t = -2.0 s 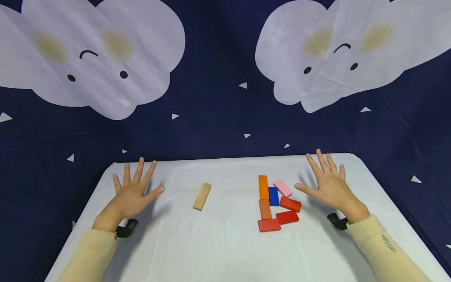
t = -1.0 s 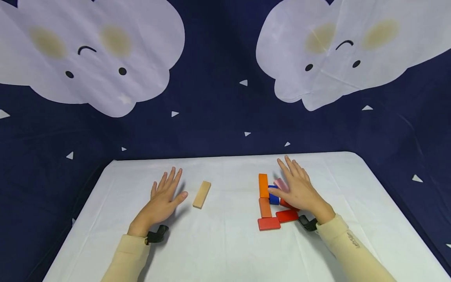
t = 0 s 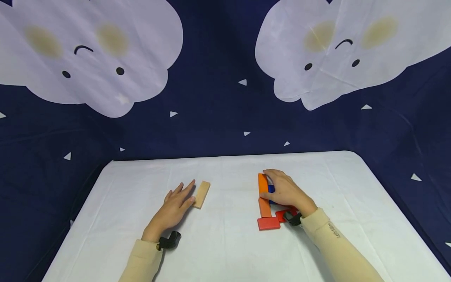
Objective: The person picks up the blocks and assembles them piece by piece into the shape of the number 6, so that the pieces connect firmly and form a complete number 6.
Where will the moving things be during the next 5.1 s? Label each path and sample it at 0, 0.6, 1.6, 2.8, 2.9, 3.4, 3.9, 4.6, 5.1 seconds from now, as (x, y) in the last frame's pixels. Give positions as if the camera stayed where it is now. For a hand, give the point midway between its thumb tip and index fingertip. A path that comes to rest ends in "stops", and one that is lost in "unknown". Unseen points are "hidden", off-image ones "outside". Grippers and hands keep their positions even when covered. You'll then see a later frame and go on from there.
bright orange long block: (263, 185) (262, 184) (261, 182) (251, 174) (248, 175) (237, 173) (228, 173) (219, 172) (215, 171)
right hand: (263, 183) (262, 185) (261, 182) (250, 176) (248, 175) (236, 174) (227, 173) (218, 173) (214, 173)

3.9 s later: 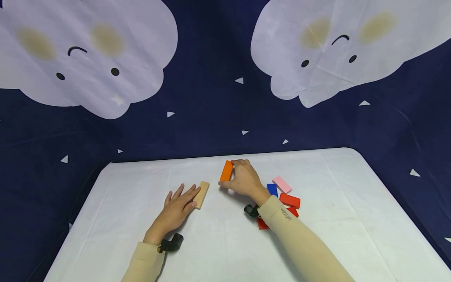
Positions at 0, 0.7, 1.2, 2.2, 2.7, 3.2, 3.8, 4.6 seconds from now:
bright orange long block: (226, 172) (218, 172) (213, 171) stops
right hand: (226, 173) (217, 173) (213, 173) (212, 173) (214, 172) (214, 171) (215, 171) (220, 166)

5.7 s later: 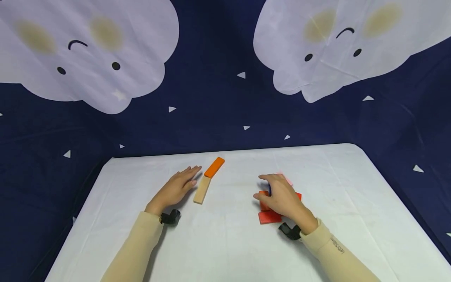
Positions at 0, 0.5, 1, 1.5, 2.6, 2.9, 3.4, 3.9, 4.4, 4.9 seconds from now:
salmon-orange block: (264, 202) (264, 202) (261, 200) (259, 199) (245, 199) (238, 200) (224, 203) (213, 207) (203, 211) (199, 213)
right hand: (257, 186) (262, 201) (260, 201) (259, 200) (244, 200) (237, 201) (223, 205) (211, 208) (201, 212) (197, 214)

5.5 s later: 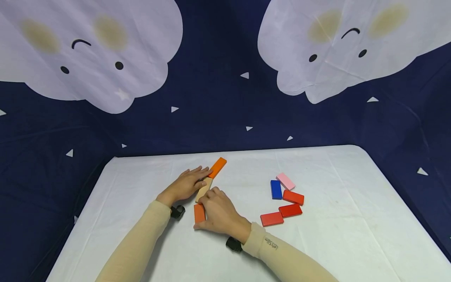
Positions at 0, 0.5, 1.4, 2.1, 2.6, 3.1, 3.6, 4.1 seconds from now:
right hand: (196, 216) (197, 217) (196, 216) (217, 207) (249, 212) (266, 220) (274, 222) (274, 221)

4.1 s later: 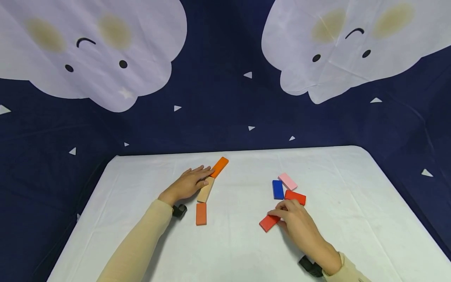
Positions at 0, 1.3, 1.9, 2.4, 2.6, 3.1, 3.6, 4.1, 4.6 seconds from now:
coral-red block: (269, 222) (262, 218) (247, 223) (234, 227) (227, 230) (218, 235) (212, 239) stops
right hand: (276, 220) (263, 220) (249, 224) (234, 227) (228, 230) (219, 234) (213, 237) (210, 236) (208, 237)

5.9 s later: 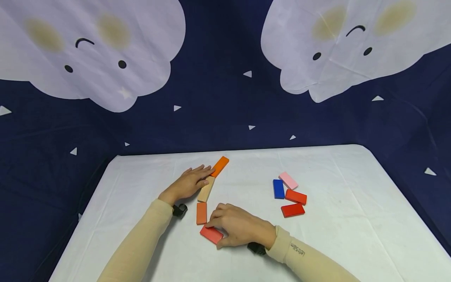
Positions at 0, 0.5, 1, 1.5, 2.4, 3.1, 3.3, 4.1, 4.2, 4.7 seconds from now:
red block: (293, 210) (293, 210) (293, 210) (293, 210) (293, 210) (293, 210) (293, 211) (288, 212) (286, 212) (276, 215)
right hand: (211, 238) (212, 237) (244, 222) (273, 219) (297, 209) (296, 212) (294, 212) (289, 212) (288, 213) (277, 216)

